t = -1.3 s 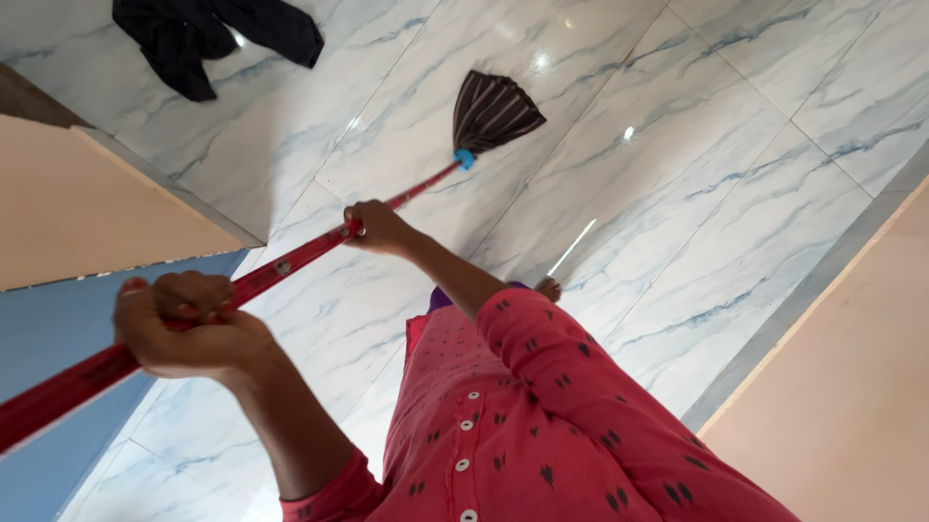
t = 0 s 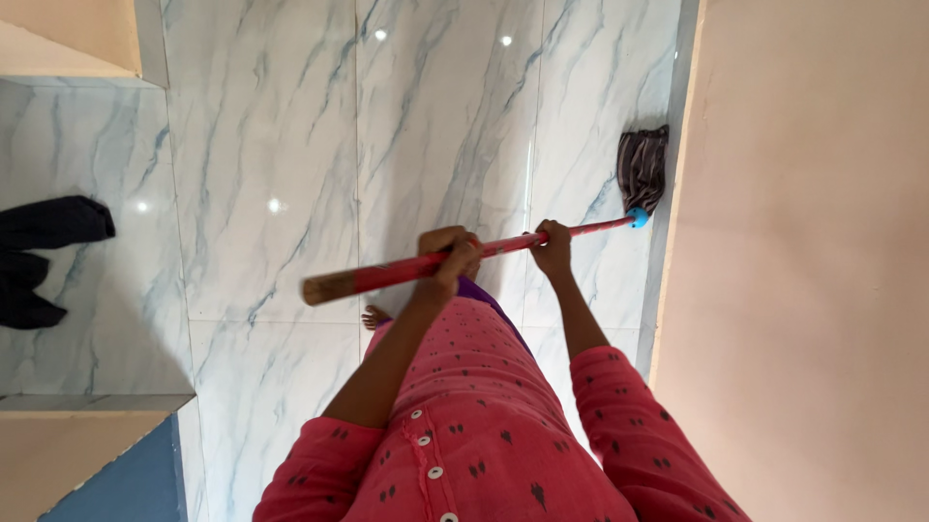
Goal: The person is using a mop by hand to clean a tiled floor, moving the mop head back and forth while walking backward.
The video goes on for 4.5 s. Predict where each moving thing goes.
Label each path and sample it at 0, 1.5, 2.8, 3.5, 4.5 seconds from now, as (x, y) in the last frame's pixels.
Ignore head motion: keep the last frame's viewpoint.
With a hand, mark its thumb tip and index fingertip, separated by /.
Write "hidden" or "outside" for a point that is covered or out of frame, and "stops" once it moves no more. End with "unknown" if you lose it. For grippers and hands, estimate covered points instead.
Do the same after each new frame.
red-handled mop: (515, 244) (145, 491) (515, 333) (304, 433) (352, 430)
left hand: (471, 246)/(460, 265) outside (462, 348)/(454, 377) outside outside
right hand: (525, 234)/(540, 237) (220, 427)/(216, 415) (523, 310)/(533, 312) (315, 364)/(325, 354) (371, 387)/(376, 375)

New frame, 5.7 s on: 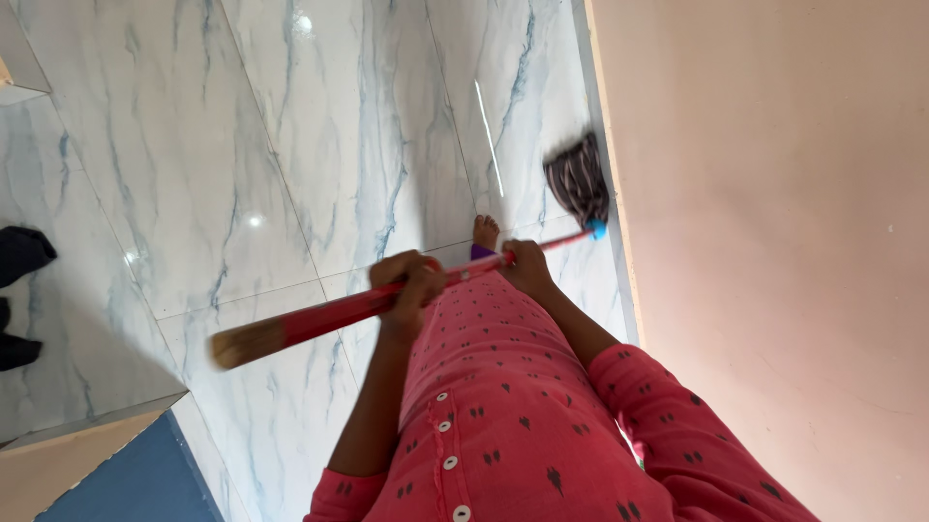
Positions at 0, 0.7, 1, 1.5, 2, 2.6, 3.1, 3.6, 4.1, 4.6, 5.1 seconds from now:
red-handled mop: (486, 265) (349, 296) (256, 362) (269, 400) (430, 279) (475, 311) (282, 409) (273, 482) (416, 367) (505, 351) (383, 413)
left hand: (427, 269)/(416, 293) (257, 399)/(272, 412) (157, 521)/outside outside (332, 344)/(343, 371) (434, 382)/(415, 407) outside outside (327, 483)/(336, 513) (448, 423)/(445, 451) outside
right hand: (498, 262)/(510, 262) (373, 251)/(386, 250) (274, 317)/(293, 308) (298, 371)/(304, 358) (438, 256)/(452, 249) (464, 277)/(488, 281) (286, 358)/(314, 346) (311, 414)/(315, 407) (426, 321)/(438, 316) (505, 315)/(517, 313) (412, 358)/(415, 353)

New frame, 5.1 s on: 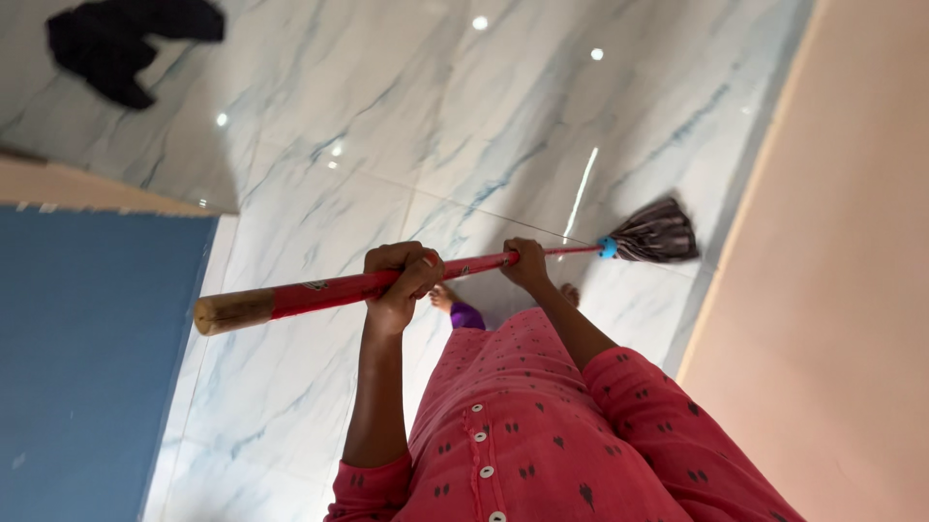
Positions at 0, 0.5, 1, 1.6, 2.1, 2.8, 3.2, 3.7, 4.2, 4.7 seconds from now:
red-handled mop: (489, 262) (250, 303) (261, 301) (438, 227) (363, 125) (195, 119) (199, 136) (348, 52) (407, 80) (320, 13)
left hand: (425, 268)/(408, 285) (91, 416)/(93, 454) (59, 390)/(77, 419) (356, 202)/(348, 221) (258, 72)/(257, 93) (75, 133)/(85, 155) (10, 187)/(28, 208) (204, 10)/(196, 33) outside/(319, 15) outside
right hand: (501, 261)/(509, 257) (296, 292)/(298, 283) (301, 299)/(310, 287) (466, 234)/(481, 231) (407, 146)/(420, 147) (254, 147)/(249, 138) (256, 157)/(254, 153) (391, 89)/(398, 82) (444, 110)/(458, 118) (397, 28)/(394, 28)

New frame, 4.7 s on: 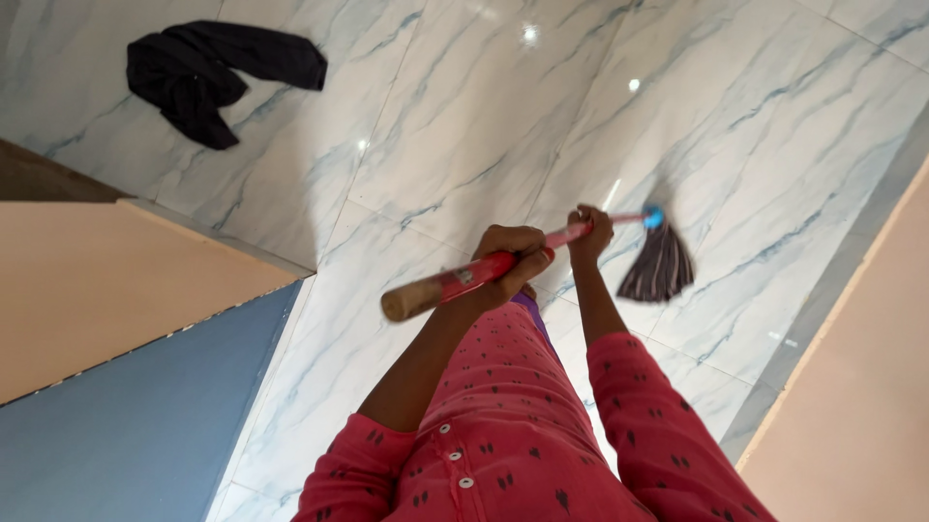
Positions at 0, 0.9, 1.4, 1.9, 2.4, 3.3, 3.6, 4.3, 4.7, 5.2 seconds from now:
red-handled mop: (562, 236) (297, 304) (398, 234) (591, 280) (532, 269) (199, 371) (252, 380) (524, 374) (603, 423) (482, 387)
left hand: (550, 256)/(527, 266) (201, 427)/(212, 451) (242, 258)/(253, 294) (572, 250)/(560, 265) (507, 233)/(486, 249) (29, 486)/outside outside (464, 355)/(466, 366) (599, 423)/(583, 433) (433, 429)/(430, 444)
right hand: (589, 205)/(583, 202) (310, 287)/(320, 278) (408, 222)/(423, 222) (592, 281)/(608, 284) (541, 264)/(554, 276) (231, 333)/(265, 322) (290, 348)/(304, 340) (520, 360)/(532, 354) (598, 402)/(613, 408) (496, 339)/(516, 356)

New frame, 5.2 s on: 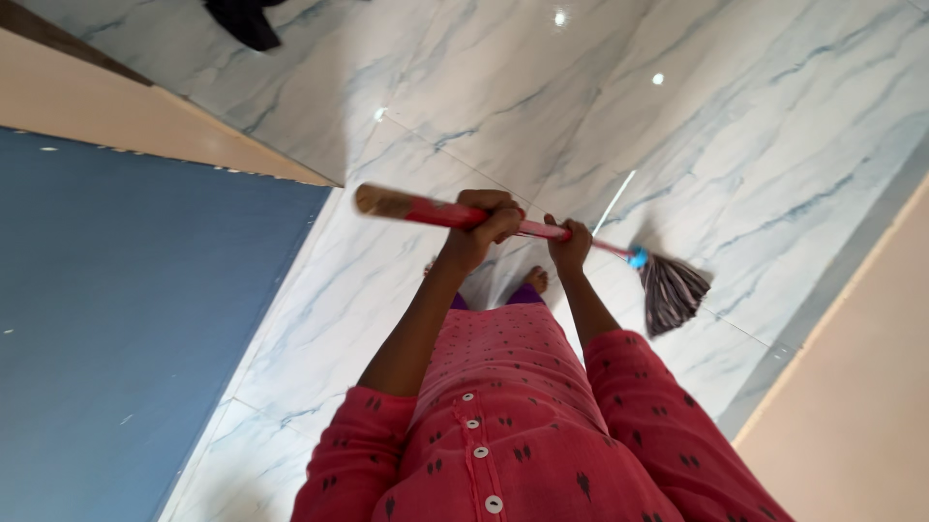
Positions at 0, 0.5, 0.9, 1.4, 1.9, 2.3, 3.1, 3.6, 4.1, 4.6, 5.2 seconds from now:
red-handled mop: (541, 231) (311, 229) (283, 309) (439, 286) (637, 286) (681, 328) (473, 310) (258, 407) (341, 390) (510, 364) (618, 396)
left hand: (514, 214)/(508, 231) (215, 291)/(227, 315) (129, 434)/(133, 475) (309, 326)/(307, 361) (616, 277)/(597, 295) (685, 324)/(664, 320) (424, 389)/(415, 408) outside outside (434, 421)/(421, 450) (616, 383)/(603, 392)
right hand: (544, 215)/(562, 235) (320, 206)/(341, 211) (313, 297)/(318, 287) (430, 286)/(438, 275) (609, 281)/(624, 280) (653, 322)/(669, 323) (477, 270)/(488, 276) (296, 357)/(298, 351) (364, 356)/(373, 346) (505, 337)/(517, 332) (605, 381)/(621, 387)

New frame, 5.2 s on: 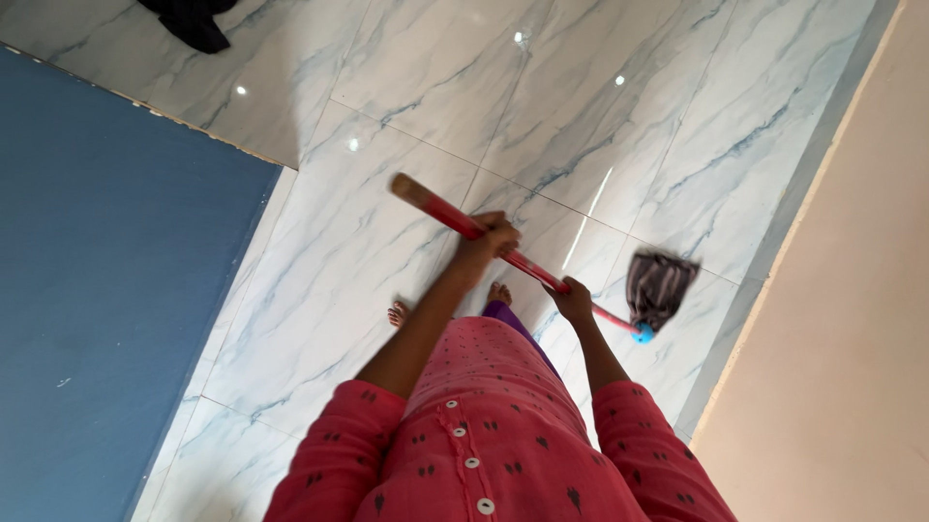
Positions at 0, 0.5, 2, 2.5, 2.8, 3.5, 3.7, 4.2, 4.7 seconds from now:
red-handled mop: (540, 274) (452, 264) (396, 274) (566, 312) (560, 341) (393, 318) (291, 349) (315, 373) (529, 297)
left hand: (515, 232)/(502, 240) (399, 250)/(380, 268) (264, 289)/(260, 320) (524, 302)/(515, 322) (530, 314)/(511, 334) (286, 378)/(288, 402) (123, 459)/(137, 490) (120, 508)/outside (440, 330)/(437, 357)
right hand: (540, 282)/(558, 287) (469, 265)/(483, 266) (406, 269)/(422, 265) (563, 308)/(575, 305) (558, 338)/(571, 335) (415, 293)/(426, 289) (335, 316)/(333, 312) (344, 361)/(341, 350) (517, 293)/(521, 285)

